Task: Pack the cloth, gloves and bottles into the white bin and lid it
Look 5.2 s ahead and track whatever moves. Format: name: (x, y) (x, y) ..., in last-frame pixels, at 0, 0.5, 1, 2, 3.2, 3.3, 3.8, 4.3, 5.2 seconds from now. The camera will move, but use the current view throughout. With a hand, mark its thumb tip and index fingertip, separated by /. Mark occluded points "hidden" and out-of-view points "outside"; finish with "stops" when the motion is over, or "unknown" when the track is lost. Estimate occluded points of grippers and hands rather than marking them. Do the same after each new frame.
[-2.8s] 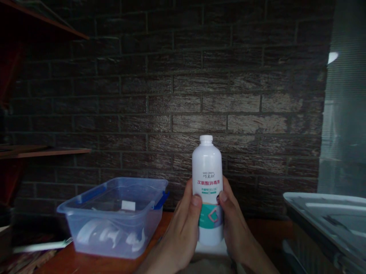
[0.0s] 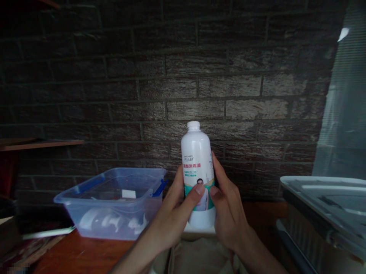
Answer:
white disinfectant bottle with teal label: (198, 177) (194, 177) (196, 172) (200, 167) (195, 168) (198, 163) (199, 159) (198, 161) (196, 160)
left hand: (200, 183)/(197, 164) (190, 176)/(193, 162) (197, 177)/(198, 161) (190, 174)/(196, 160) (192, 175)/(196, 163) (189, 172)/(194, 160) (196, 183)/(195, 159) (204, 191)/(196, 160) (192, 177)/(195, 159)
right hand: (212, 186)/(212, 155) (192, 201)/(192, 173) (191, 195)/(195, 167) (212, 176)/(202, 163) (204, 183)/(200, 162) (203, 183)/(205, 157) (207, 177)/(204, 156) (205, 182)/(203, 154) (198, 192)/(212, 155)

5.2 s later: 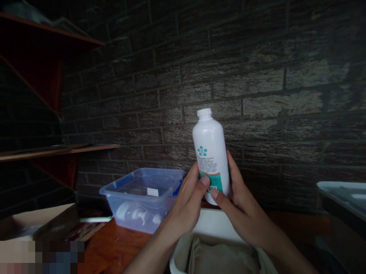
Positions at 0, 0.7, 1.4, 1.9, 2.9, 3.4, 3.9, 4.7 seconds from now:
white disinfectant bottle with teal label: (211, 158) (205, 167) (204, 166) (207, 169) (207, 167) (207, 168) (204, 168) (207, 165)
left hand: (207, 175)/(209, 158) (204, 172)/(206, 165) (210, 171)/(205, 161) (194, 166)/(206, 157) (208, 167)/(209, 161) (206, 166)/(209, 159) (199, 168)/(203, 160) (199, 166)/(203, 154)
right hand: (213, 191)/(227, 153) (205, 200)/(213, 160) (199, 208)/(209, 160) (205, 206)/(205, 168) (202, 201)/(210, 162) (201, 203)/(210, 161) (204, 197)/(209, 162) (204, 195)/(211, 160)

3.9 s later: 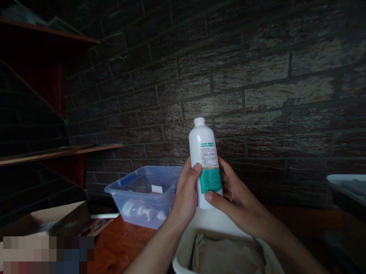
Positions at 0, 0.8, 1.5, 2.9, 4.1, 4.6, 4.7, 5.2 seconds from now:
left hand: (199, 164)/(203, 156) (199, 162)/(203, 149) (200, 164)/(204, 151) (203, 173)/(206, 155) (208, 169)/(206, 155) (216, 172)/(205, 159) (217, 172)/(206, 157) (213, 173)/(205, 161)
right hand: (205, 194)/(209, 158) (205, 192)/(212, 155) (211, 186)/(215, 155) (215, 190)/(215, 154) (211, 192)/(218, 154) (210, 191)/(216, 155) (209, 191)/(215, 155) (211, 192)/(210, 159)

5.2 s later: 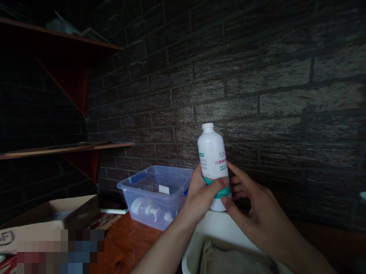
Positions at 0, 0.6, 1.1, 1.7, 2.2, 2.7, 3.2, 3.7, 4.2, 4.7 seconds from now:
white disinfectant bottle with teal label: (214, 167) (209, 168) (208, 170) (207, 171) (211, 174) (216, 178) (228, 196) (240, 194) (241, 198) (238, 193)
left hand: (229, 177)/(219, 165) (201, 158)/(215, 162) (200, 158)/(216, 162) (206, 161)/(214, 166) (203, 161)/(222, 169) (209, 163)/(228, 170) (221, 176)/(245, 195) (231, 180)/(251, 193) (254, 221)/(255, 198) (256, 222)/(251, 196)
right hand: (226, 197)/(225, 163) (223, 198)/(220, 166) (223, 197)/(220, 166) (224, 196)/(219, 169) (228, 189)/(229, 165) (232, 183)/(228, 169) (235, 177)/(229, 182) (240, 173)/(236, 176) (243, 170)/(238, 175) (233, 175)/(235, 168)

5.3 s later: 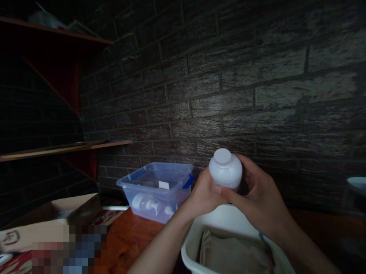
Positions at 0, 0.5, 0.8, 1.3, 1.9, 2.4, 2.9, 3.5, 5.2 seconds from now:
white disinfectant bottle with teal label: (226, 174) (226, 181) (226, 179) (230, 178) (215, 176) (219, 180) (229, 195) (218, 215) (231, 233)
left hand: (239, 203)/(231, 173) (235, 199)/(224, 160) (232, 197)/(225, 162) (244, 205)/(235, 171) (210, 157)/(223, 168) (220, 165)/(226, 171) (244, 203)/(240, 191) (230, 231)/(229, 200) (220, 237)/(232, 228)
right hand: (221, 192)/(225, 160) (223, 195)/(225, 161) (223, 196)/(226, 161) (223, 185)/(228, 157) (231, 166)/(230, 160) (231, 168)/(229, 162) (251, 163)/(255, 149) (246, 225)/(222, 190) (250, 248)/(237, 225)

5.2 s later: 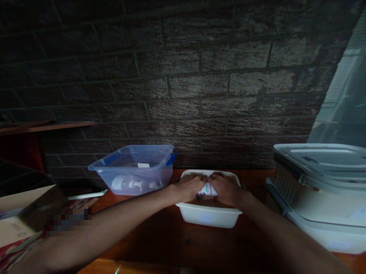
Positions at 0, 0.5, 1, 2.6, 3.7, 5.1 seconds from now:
white disinfectant bottle with teal label: (206, 189) (207, 190) (208, 190) (207, 192) (205, 196) (207, 194)
left hand: (198, 192)/(207, 186) (200, 190)/(209, 184) (200, 188)/(208, 185) (195, 198)/(208, 174) (189, 206)/(199, 177) (198, 202)/(205, 191)
right hand: (218, 194)/(210, 183) (218, 191)/(212, 186) stops

